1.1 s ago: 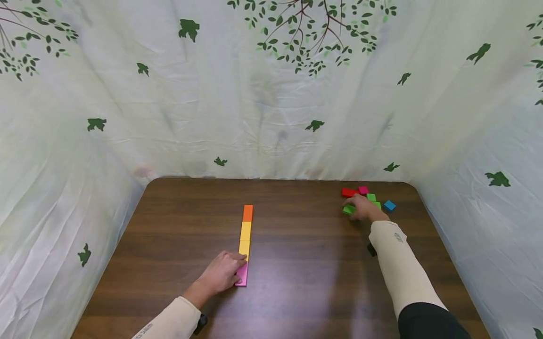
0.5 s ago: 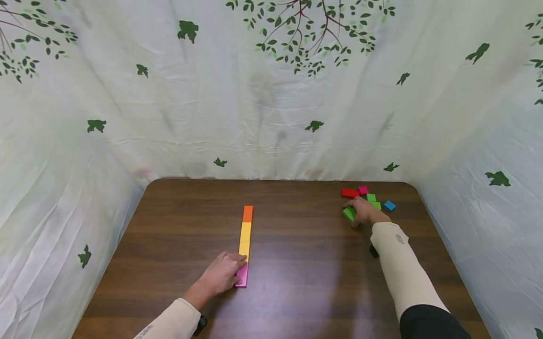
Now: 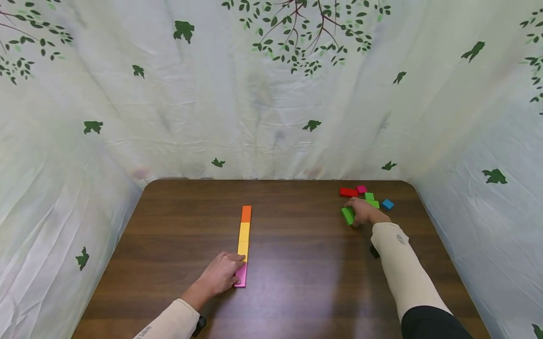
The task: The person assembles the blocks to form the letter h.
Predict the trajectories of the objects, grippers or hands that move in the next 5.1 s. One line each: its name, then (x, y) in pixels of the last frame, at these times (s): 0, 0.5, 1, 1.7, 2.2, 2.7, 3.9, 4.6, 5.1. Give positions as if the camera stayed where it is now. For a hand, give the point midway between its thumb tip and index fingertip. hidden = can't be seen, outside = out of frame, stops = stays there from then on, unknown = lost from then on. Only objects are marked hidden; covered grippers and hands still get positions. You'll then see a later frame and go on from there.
long green block: (348, 216) (346, 217) (344, 220) (333, 232) (322, 241) (304, 253) (285, 269) stops
right hand: (341, 215) (338, 217) (334, 220) (324, 231) (314, 240) (295, 253) (277, 270) (277, 271) (296, 245)

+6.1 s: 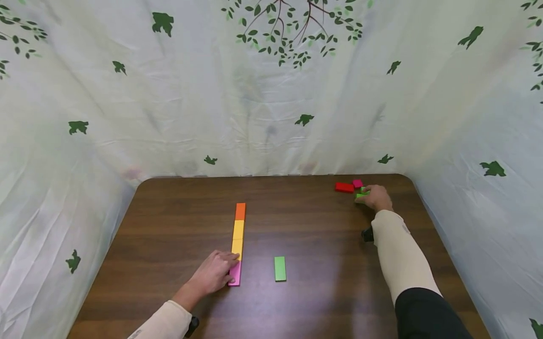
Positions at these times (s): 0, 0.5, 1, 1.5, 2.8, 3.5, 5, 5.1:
long green block: (361, 198) (359, 201) (361, 205) (358, 211) (321, 226) (304, 229) (277, 243) (277, 243)
right hand: (352, 196) (352, 199) (352, 202) (346, 208) (311, 223) (295, 226) (269, 243) (269, 243)

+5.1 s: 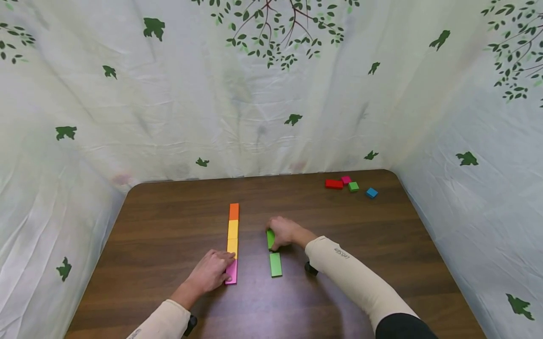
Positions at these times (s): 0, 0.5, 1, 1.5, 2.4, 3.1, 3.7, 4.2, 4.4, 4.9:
right hand: (263, 241) (263, 242) (263, 243) (263, 243) (263, 244) (264, 245) (265, 243) (286, 222) (300, 211) (323, 190)

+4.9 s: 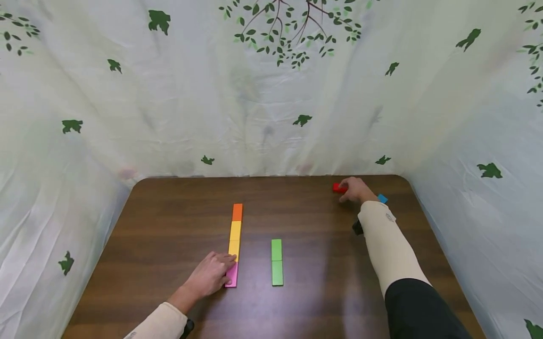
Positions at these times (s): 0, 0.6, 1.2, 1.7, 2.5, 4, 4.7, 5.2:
long red block: (339, 188) (340, 189) (335, 195) (326, 204) (308, 214) (271, 226) (257, 230) (252, 232)
right hand: (331, 194) (335, 192) (329, 196) (321, 204) (304, 214) (268, 224) (257, 229) (251, 232)

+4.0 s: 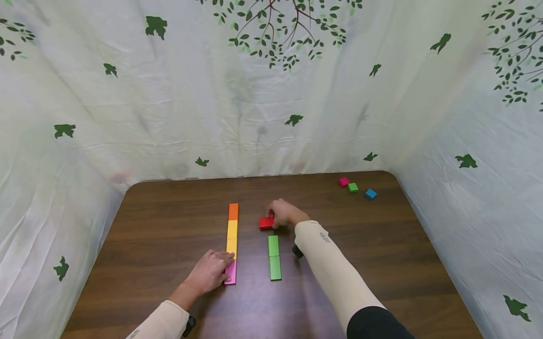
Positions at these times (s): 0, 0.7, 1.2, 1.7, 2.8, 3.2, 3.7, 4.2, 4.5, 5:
long red block: (267, 223) (254, 228) (248, 230) stops
right hand: (264, 222) (253, 228) (247, 230) (243, 231) (242, 231) (250, 222) (292, 205) (333, 194) (341, 190) (342, 192)

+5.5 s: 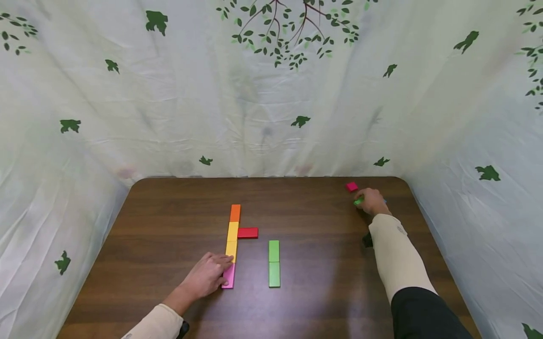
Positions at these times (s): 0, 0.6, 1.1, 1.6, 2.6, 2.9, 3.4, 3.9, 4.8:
small green square block: (358, 202) (350, 208) (339, 213) (326, 216) (287, 222) (276, 226) (264, 230) stops
right hand: (348, 202) (341, 208) (330, 213) (317, 215) (279, 222) (268, 226) (257, 230) stops

